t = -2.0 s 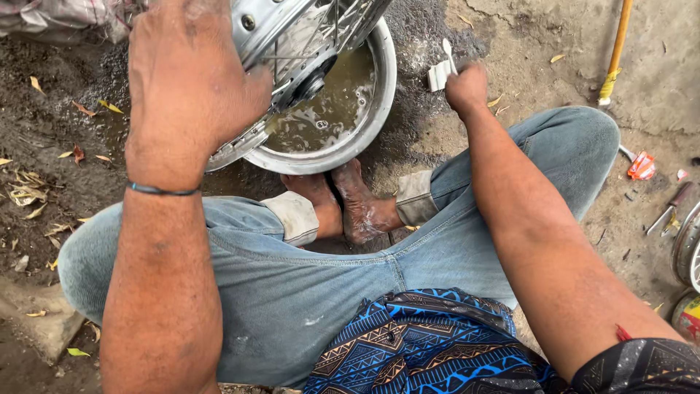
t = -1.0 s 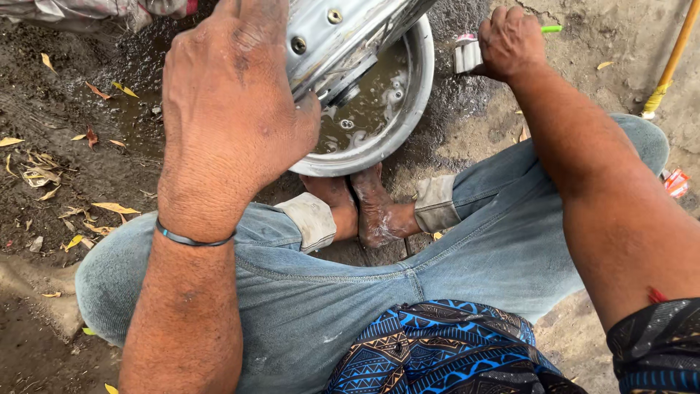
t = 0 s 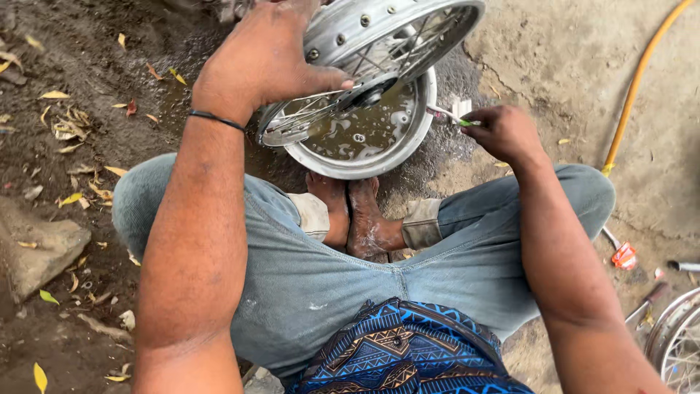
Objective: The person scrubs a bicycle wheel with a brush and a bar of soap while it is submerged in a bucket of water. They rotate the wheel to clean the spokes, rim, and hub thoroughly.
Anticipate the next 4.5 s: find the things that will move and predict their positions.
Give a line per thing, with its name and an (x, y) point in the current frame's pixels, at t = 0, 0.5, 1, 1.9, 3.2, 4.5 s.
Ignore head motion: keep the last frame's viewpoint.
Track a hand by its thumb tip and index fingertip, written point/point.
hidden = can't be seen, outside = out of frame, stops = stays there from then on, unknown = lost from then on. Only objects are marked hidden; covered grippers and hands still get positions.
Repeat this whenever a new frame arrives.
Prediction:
green toothbrush: (464, 123) (433, 121) (415, 102) (377, 87) (351, 88) (369, 84)
left hand: (344, 82)/(324, 5) (452, 143)/(474, 89) (444, 151)/(447, 97) (336, 79)/(332, 8) (336, 77)/(334, 15) (328, 78)/(330, 25)
right hand: (470, 123)/(472, 114) (441, 138)/(434, 122) (419, 109)/(417, 106) (366, 90)/(370, 93) (360, 98)/(374, 96) (363, 90)/(378, 89)

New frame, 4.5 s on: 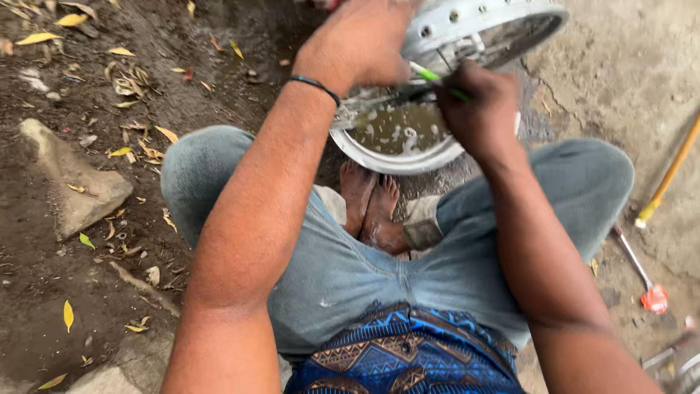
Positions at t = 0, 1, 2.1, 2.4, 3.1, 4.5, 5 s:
green toothbrush: (435, 79) (507, 72) (482, 46) (484, 47) (440, 64) (464, 51) (491, 50)
left hand: (395, 66)/(408, 14) (391, 67)/(410, 11) (401, 65)/(415, 15) (393, 61)/(405, 11) (395, 62)/outside (389, 63)/outside (388, 65)/(404, 0)
right hand: (428, 84)/(444, 86) (530, 90)/(530, 82) (487, 53)/(482, 45) (488, 55)/(485, 44) (487, 56)/(484, 48) (490, 61)/(489, 54) (491, 51)/(487, 46)

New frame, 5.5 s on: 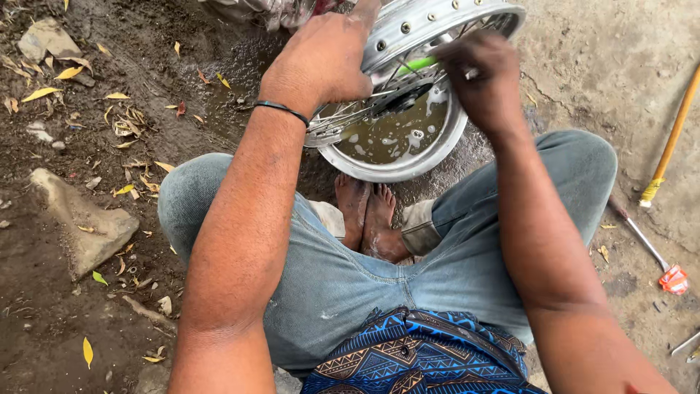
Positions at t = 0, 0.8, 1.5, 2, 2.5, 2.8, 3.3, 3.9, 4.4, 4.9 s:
silver spoked wheel: (405, 68) (401, 69) (409, 70) (406, 72) (408, 69) (406, 67) (424, 63) (406, 67) stops
green toothbrush: (421, 63) (407, 66) (449, 58) (403, 75) (437, 56) (452, 48) (453, 51) (403, 70) (446, 47) (445, 59)
left hand: (358, 79)/(364, 15) (355, 79)/(366, 23) (361, 80)/(369, 29) (360, 80)/(366, 22) (357, 79)/(366, 16) (354, 81)/(366, 12) (361, 89)/(352, 26) (380, 58)/(382, 9) (376, 64)/(391, 7) (378, 69)/(388, 16)
right hand: (450, 64)/(446, 57) (446, 65)/(442, 57) (453, 64)/(447, 56) (443, 68)/(441, 59) (460, 55)/(455, 52) (469, 49)/(464, 46) (469, 52)/(470, 46) (442, 62)/(440, 52) (480, 41)/(477, 40) (463, 59)/(453, 52)

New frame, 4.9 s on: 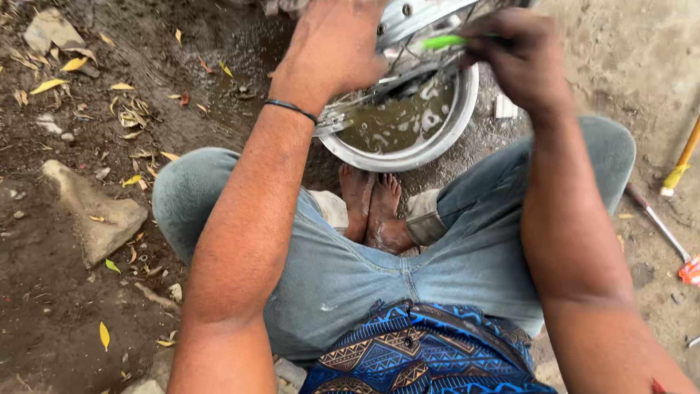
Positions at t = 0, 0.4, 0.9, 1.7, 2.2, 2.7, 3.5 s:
silver spoked wheel: (402, 53) (410, 53) (406, 56) (414, 44) (408, 72) stops
green toothbrush: (446, 42) (410, 54) (398, 61) (396, 54) (440, 54) (432, 55) (400, 71)
left hand: (375, 55)/outside (376, 56)/(386, 0) (372, 58)/(383, 4) (372, 51)/outside (365, 76)/outside (366, 82)/outside (370, 74)/outside
right hand: (466, 41)/(455, 34) (445, 48)/(437, 40) (446, 52)/(436, 42) (445, 64)/(425, 45) (448, 57)/(440, 42) (442, 58)/(436, 51) (437, 71)/(421, 64)

